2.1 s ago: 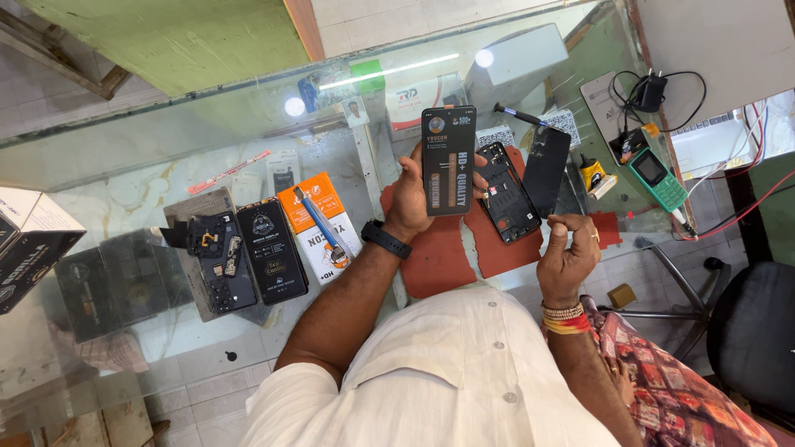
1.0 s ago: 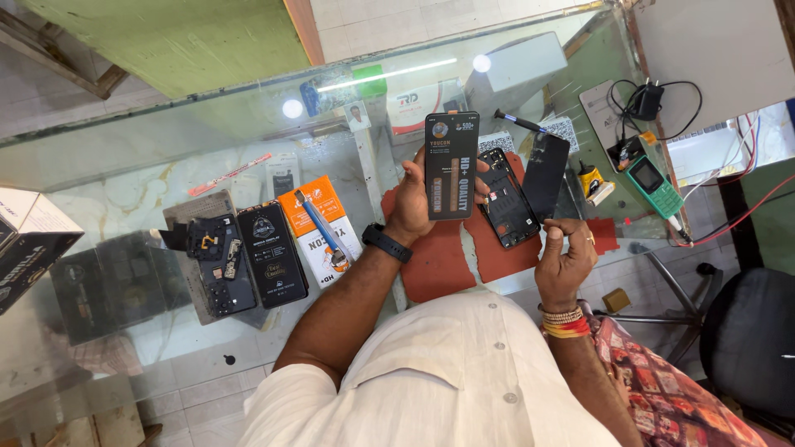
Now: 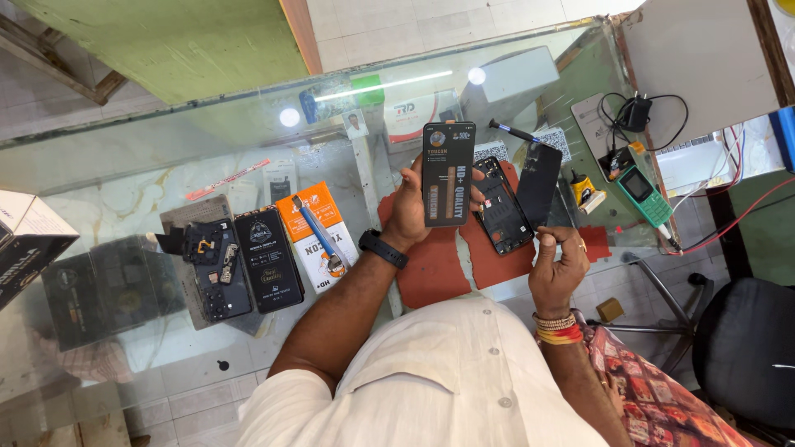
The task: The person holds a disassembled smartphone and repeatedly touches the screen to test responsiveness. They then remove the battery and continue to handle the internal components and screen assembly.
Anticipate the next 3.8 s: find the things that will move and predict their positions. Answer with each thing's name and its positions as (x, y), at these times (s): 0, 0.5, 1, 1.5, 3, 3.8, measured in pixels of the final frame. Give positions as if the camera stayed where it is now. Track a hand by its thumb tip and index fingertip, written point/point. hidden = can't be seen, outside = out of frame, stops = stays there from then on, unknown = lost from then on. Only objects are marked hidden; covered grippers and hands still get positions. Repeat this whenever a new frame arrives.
left hand: (401, 171)/(457, 146) (400, 174)/(458, 148) (400, 171)/(457, 145) (399, 172)/(454, 143) (393, 174)/(447, 132) (389, 182)/(454, 144)
right hand: (546, 230)/(542, 232) (544, 230)/(540, 232) (548, 230)/(542, 229) (548, 230)/(543, 232) (441, 266)/(449, 227) (430, 262)/(435, 222)

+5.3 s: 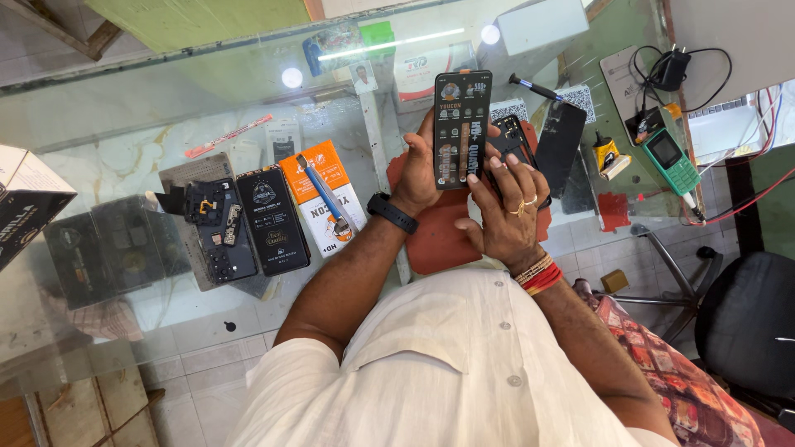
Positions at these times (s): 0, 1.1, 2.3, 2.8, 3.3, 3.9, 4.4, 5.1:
right hand: (454, 221)/(470, 175) (458, 218)/(471, 180) (496, 198)/(514, 184) (496, 198)/(511, 187) (497, 197)/(512, 189) (463, 223)/(471, 188) (467, 222)/(477, 182) (470, 217)/(485, 175)

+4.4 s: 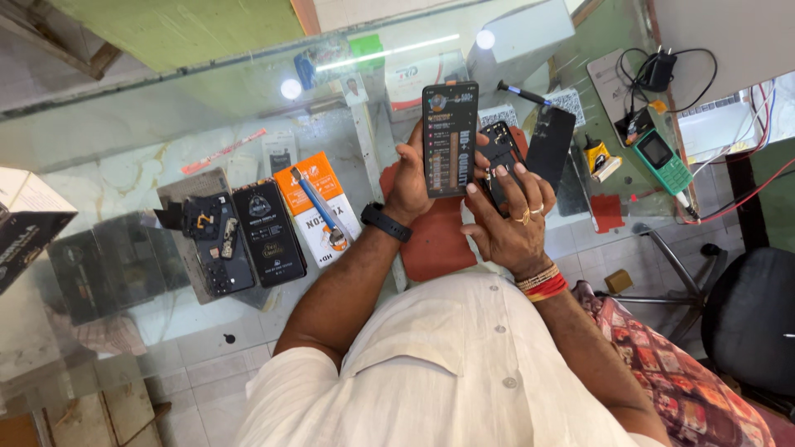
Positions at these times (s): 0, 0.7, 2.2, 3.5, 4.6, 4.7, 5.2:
right hand: (459, 228)/(469, 189) (462, 223)/(476, 181) (431, 217)/(439, 168) (455, 215)/(468, 170) (435, 231)/(441, 184) (434, 231)/(439, 185) (450, 223)/(463, 177)

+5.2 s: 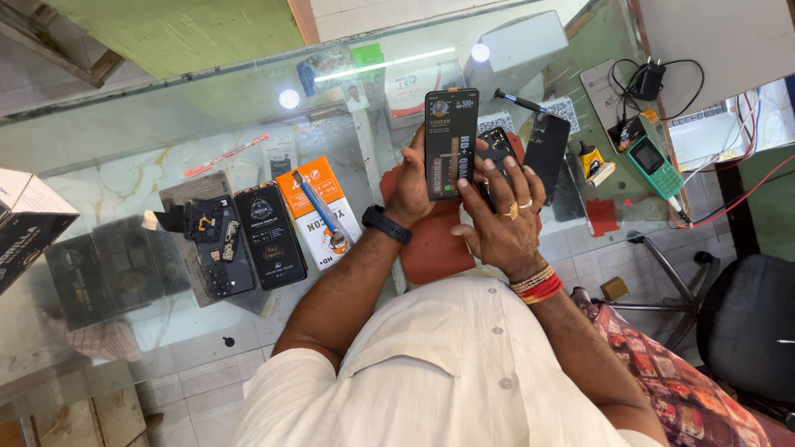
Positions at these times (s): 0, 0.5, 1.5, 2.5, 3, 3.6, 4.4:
right hand: (449, 225)/(462, 181) (458, 207)/(476, 159) (452, 202)/(470, 154) (448, 231)/(474, 213) (442, 213)/(469, 181) (447, 245)/(455, 203) (452, 223)/(467, 173)

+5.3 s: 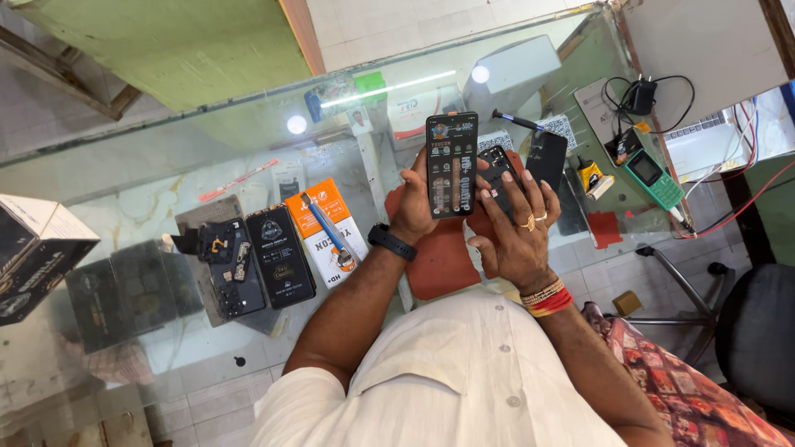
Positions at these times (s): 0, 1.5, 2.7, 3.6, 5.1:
black smartphone with printed screen film: (451, 165) (457, 168) (454, 163) (449, 165) (466, 171)
left hand: (400, 176)/(455, 126) (417, 178)/(455, 122) (409, 168)/(456, 117) (403, 162)/(460, 123) (455, 175)/(463, 137)
right hand: (469, 237)/(484, 192) (445, 213)/(462, 172) (468, 224)/(478, 184) (461, 232)/(486, 185) (497, 210)/(484, 190)

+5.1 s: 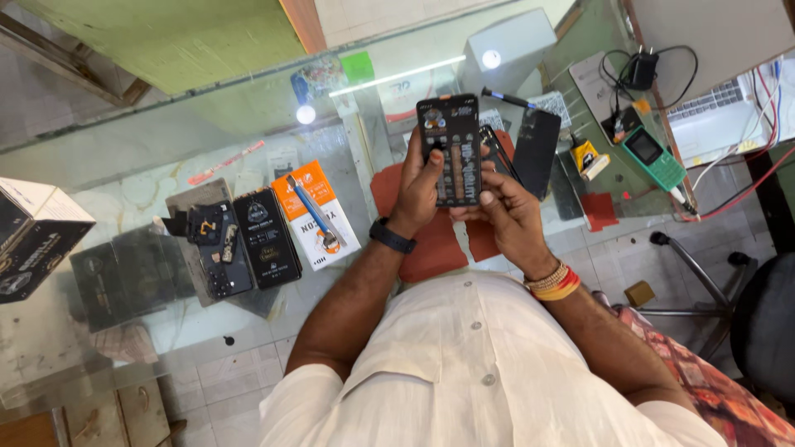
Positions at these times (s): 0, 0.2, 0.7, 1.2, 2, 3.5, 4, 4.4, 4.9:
black smartphone with printed screen film: (450, 150) (445, 148) (440, 157) (438, 158) (436, 156) (441, 159) (442, 159) (438, 157) (423, 148)
left hand: (434, 153)/(446, 115) (429, 151)/(428, 109) (392, 151)/(447, 126) (390, 153)/(451, 136) (383, 158)/(436, 113) (391, 162)/(444, 116) (392, 163)/(443, 123) (388, 163)/(433, 118) (368, 155)/(422, 109)
right hand: (483, 190)/(470, 170) (482, 188)/(470, 169) (479, 194)/(463, 178) (473, 195)/(456, 180) (438, 211)/(446, 175) (452, 200)/(467, 178) (446, 199)/(456, 156) (437, 231)/(447, 197) (452, 240)/(454, 203)

